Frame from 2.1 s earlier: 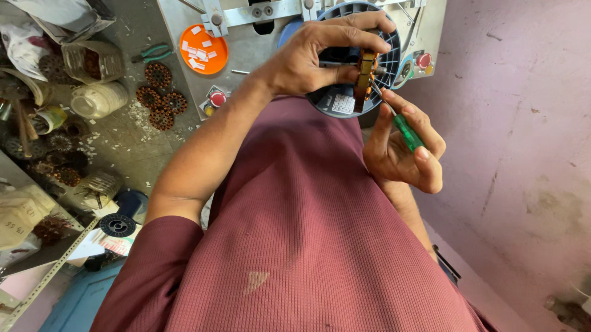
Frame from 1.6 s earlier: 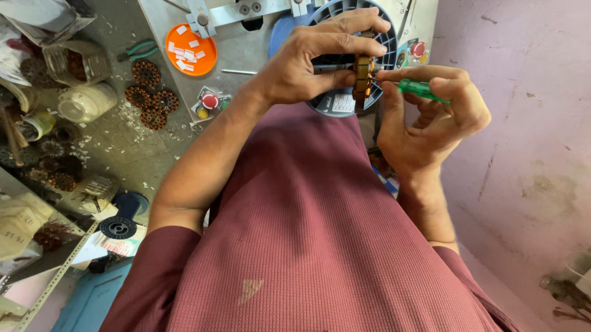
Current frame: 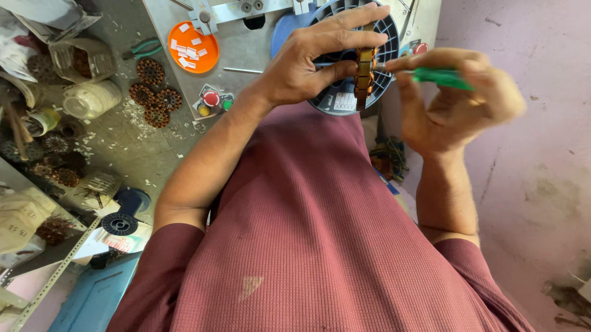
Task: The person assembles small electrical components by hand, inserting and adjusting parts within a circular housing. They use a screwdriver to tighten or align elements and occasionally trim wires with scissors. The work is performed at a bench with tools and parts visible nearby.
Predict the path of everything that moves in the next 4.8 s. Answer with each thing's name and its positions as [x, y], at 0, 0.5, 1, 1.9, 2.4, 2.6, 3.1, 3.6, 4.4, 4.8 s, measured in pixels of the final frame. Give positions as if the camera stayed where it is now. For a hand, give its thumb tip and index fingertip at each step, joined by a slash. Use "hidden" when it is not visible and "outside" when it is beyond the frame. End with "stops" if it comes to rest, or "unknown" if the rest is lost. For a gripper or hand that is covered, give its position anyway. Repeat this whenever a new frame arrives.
green-handled screwdriver: [428, 76] [456, 82] [450, 77] [440, 101] [370, 144] [384, 147] [387, 143] [407, 152] [410, 124] [402, 120]
copper-wound stator with shaft: [365, 69] [364, 73] [364, 73] [364, 73] [364, 73] [364, 73] [364, 73] [364, 73] [368, 82] [364, 83]
small white insulation piece: hidden hidden hidden [197, 50] [332, 120] [347, 123] [357, 125] [365, 126] [379, 92] [372, 89]
left hand: [356, 71]/[375, 39] [203, 51]/[195, 38] [203, 55]/[198, 49] [200, 43]/[197, 43] [325, 121]/[324, 109] [336, 129]/[334, 124] [344, 126]/[354, 126] [357, 129]/[357, 119] [357, 93]/[385, 63] [359, 88]/[380, 65]
right hand: [410, 71]/[472, 70] [443, 70]/[498, 51] [433, 68]/[486, 43] [436, 87]/[445, 76] [343, 116]/[346, 117] [352, 120]/[360, 117] [362, 119]/[367, 118] [369, 126]/[379, 117] [380, 94]/[390, 92] [382, 94]/[383, 90]

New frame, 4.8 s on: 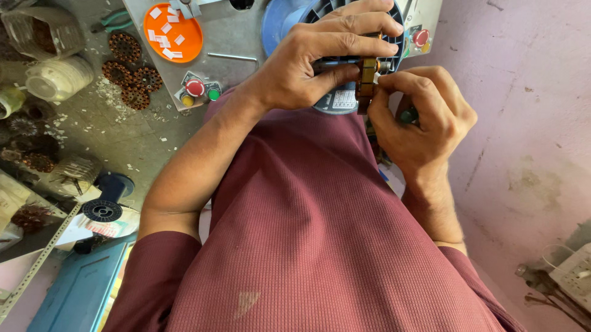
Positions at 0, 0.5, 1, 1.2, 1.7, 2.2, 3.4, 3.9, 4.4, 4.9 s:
green-handled screwdriver: [408, 115] [413, 93] [413, 88] [411, 89] [431, 76] [425, 59] [457, 71] [455, 85] [460, 89] [449, 78]
copper-wound stator with shaft: [368, 72] [365, 75] [363, 78] [363, 74] [358, 74] [352, 73] [368, 75] [373, 73] [376, 73] [375, 78]
large blue plastic spool: [342, 51] [335, 49] [332, 48] [330, 43] [331, 45] [326, 42] [342, 51] [350, 55] stops
left hand: [361, 76]/[387, 53] [363, 78]/[382, 54] [363, 79]/[384, 50] [361, 79]/[384, 49] [358, 88]/[381, 48] [356, 124]/[385, 35] [352, 81]/[378, 56] [362, 75]/[374, 53] [366, 77]/[376, 55] [363, 79]/[380, 53]
right hand: [387, 85]/[389, 82] [386, 80]/[386, 73] [386, 78]/[386, 73] [386, 77]/[385, 72] [381, 85]/[386, 69] [373, 81]/[384, 67] [467, 61]/[505, 35] [416, 82]/[522, 70] [418, 83]/[520, 81] [410, 79]/[490, 65]

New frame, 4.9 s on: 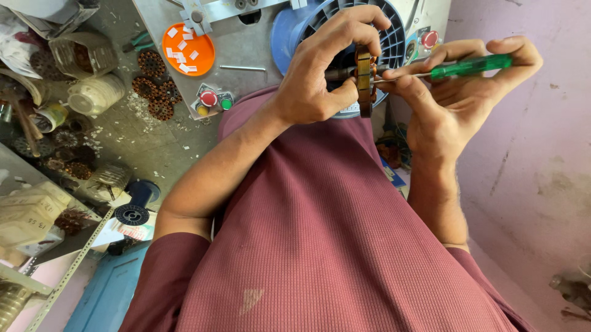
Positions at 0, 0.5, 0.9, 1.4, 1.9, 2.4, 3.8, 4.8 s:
green-handled screwdriver: [444, 72] [470, 116] [408, 140] [433, 115] [431, 91] [485, 103] [415, 88] [402, 69]
copper-wound stator with shaft: [365, 76] [374, 74] [388, 68] [388, 71] [391, 72] [379, 69] [393, 80] [349, 68]
large blue plastic spool: [344, 54] [344, 54] [344, 54] [344, 54] [344, 54] [344, 54] [344, 54] [329, 53]
left hand: [357, 77]/[370, 51] [378, 110]/[398, 21] [372, 97]/[391, 24] [373, 75]/[387, 49] [373, 77]/[387, 49] [367, 70]/[386, 49] [371, 78]/[391, 53] [188, 57]/[179, 53]
right hand: [405, 75]/[485, 56] [449, 94]/[585, 125] [393, 115]/[433, 168] [412, 97]/[459, 130] [409, 81]/[454, 107] [441, 76]/[541, 102] [409, 79]/[432, 84] [383, 49]/[383, 41]

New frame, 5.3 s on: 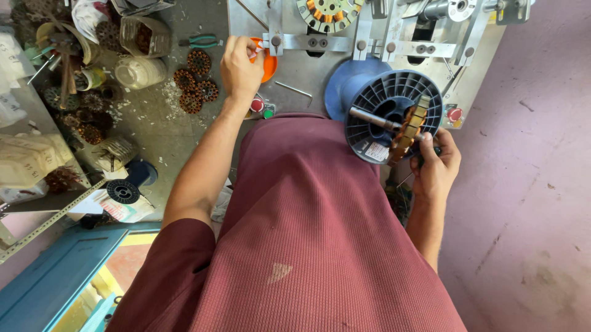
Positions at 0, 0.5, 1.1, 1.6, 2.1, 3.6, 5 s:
green-handled screwdriver: [432, 153] [475, 153] [421, 164] [424, 176] [433, 192] [453, 183] [462, 162]
copper-wound stator with shaft: [409, 129] [434, 122] [434, 122] [434, 122] [434, 122] [437, 135] [432, 138]
large blue plastic spool: [386, 112] [402, 107] [402, 107] [402, 107] [402, 107] [402, 107] [409, 112]
small white insulation piece: [258, 49] [295, 75] [378, 134] [388, 149] [397, 164] [440, 145] hidden
left hand: [262, 49]/[254, 48] [263, 52]/[255, 50] [368, 129]/[370, 121] [386, 154]/[391, 148] [391, 158]/[397, 152] [428, 148]/[446, 133] [427, 141]/[448, 128]
right hand: [427, 132]/[424, 127] [463, 129]/[472, 122] [379, 135]/[394, 129] [401, 153]/[407, 152] [401, 163]/[412, 155] [440, 149]/[452, 152] [444, 148]/[448, 141]

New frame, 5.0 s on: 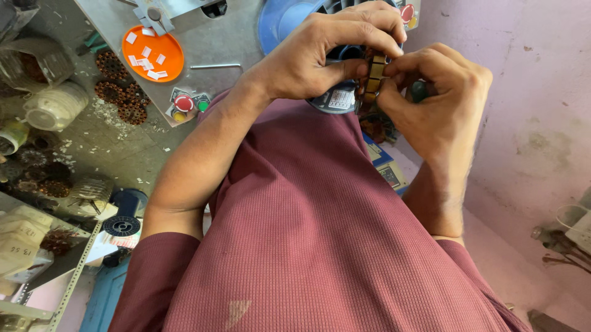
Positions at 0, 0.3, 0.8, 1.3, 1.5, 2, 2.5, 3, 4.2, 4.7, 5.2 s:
green-handled screwdriver: [418, 91] [436, 87] [430, 68] [426, 74] [452, 58] [448, 78] [446, 78] [449, 66] [435, 100] [437, 76] [464, 81]
copper-wound stator with shaft: [373, 76] [369, 75] [354, 73] [357, 73] [361, 75] [372, 70] [377, 74] [381, 76] [386, 79] [389, 79] [389, 85]
left hand: [370, 80]/[388, 56] [362, 83]/[390, 48] [358, 87]/[394, 42] [355, 86]/[391, 46] [351, 77]/[384, 48] [345, 66]/[372, 44] [357, 69]/[374, 46] [374, 117]/[397, 17] [365, 72]/[387, 42] [366, 75]/[393, 44] [363, 77]/[389, 53]
right hand: [393, 80]/[394, 71] [386, 84]/[397, 69] [379, 76]/[394, 68] [386, 85]/[399, 64] [433, 60]/[468, 16] [415, 73]/[518, 57] [402, 84]/[504, 72] [430, 70]/[519, 47] [405, 83]/[457, 117] [411, 73]/[473, 90] [426, 66]/[514, 72]

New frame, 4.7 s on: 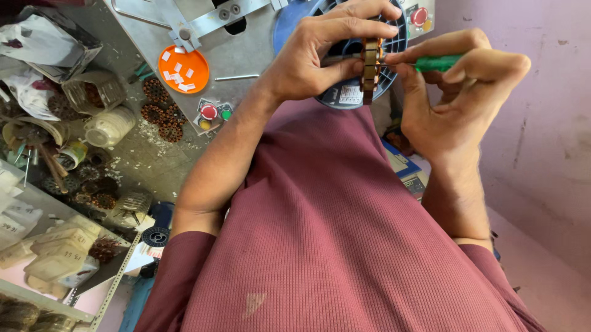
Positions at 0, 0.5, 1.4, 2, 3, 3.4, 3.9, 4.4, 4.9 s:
green-handled screwdriver: [429, 64] [455, 65] [412, 83] hidden [430, 79] [405, 112] [376, 151] [379, 152] [367, 138]
copper-wound stator with shaft: [371, 63] [369, 66] [357, 79] [380, 65] [355, 113] stops
large blue plastic spool: [347, 48] [347, 48] [347, 48] [348, 52] [325, 109] stops
small white insulation piece: hidden hidden hidden hidden hidden [199, 73] [333, 135] stops
left hand: [367, 71]/[387, 38] [363, 73]/[383, 47] [365, 71]/[383, 39] [166, 76]/[157, 70] [169, 72]/[163, 72] [196, 77]/[195, 71] [321, 139]/[320, 125] [324, 141]/[319, 140] [329, 134]/[327, 131]
right hand: [405, 64]/[464, 73] [419, 55]/[501, 50] [403, 70]/[447, 78] [409, 49]/[404, 45] [392, 82]/[398, 65] [309, 219]/[301, 214] [332, 136]/[339, 125] [338, 139]/[348, 133] [341, 129]/[344, 124]

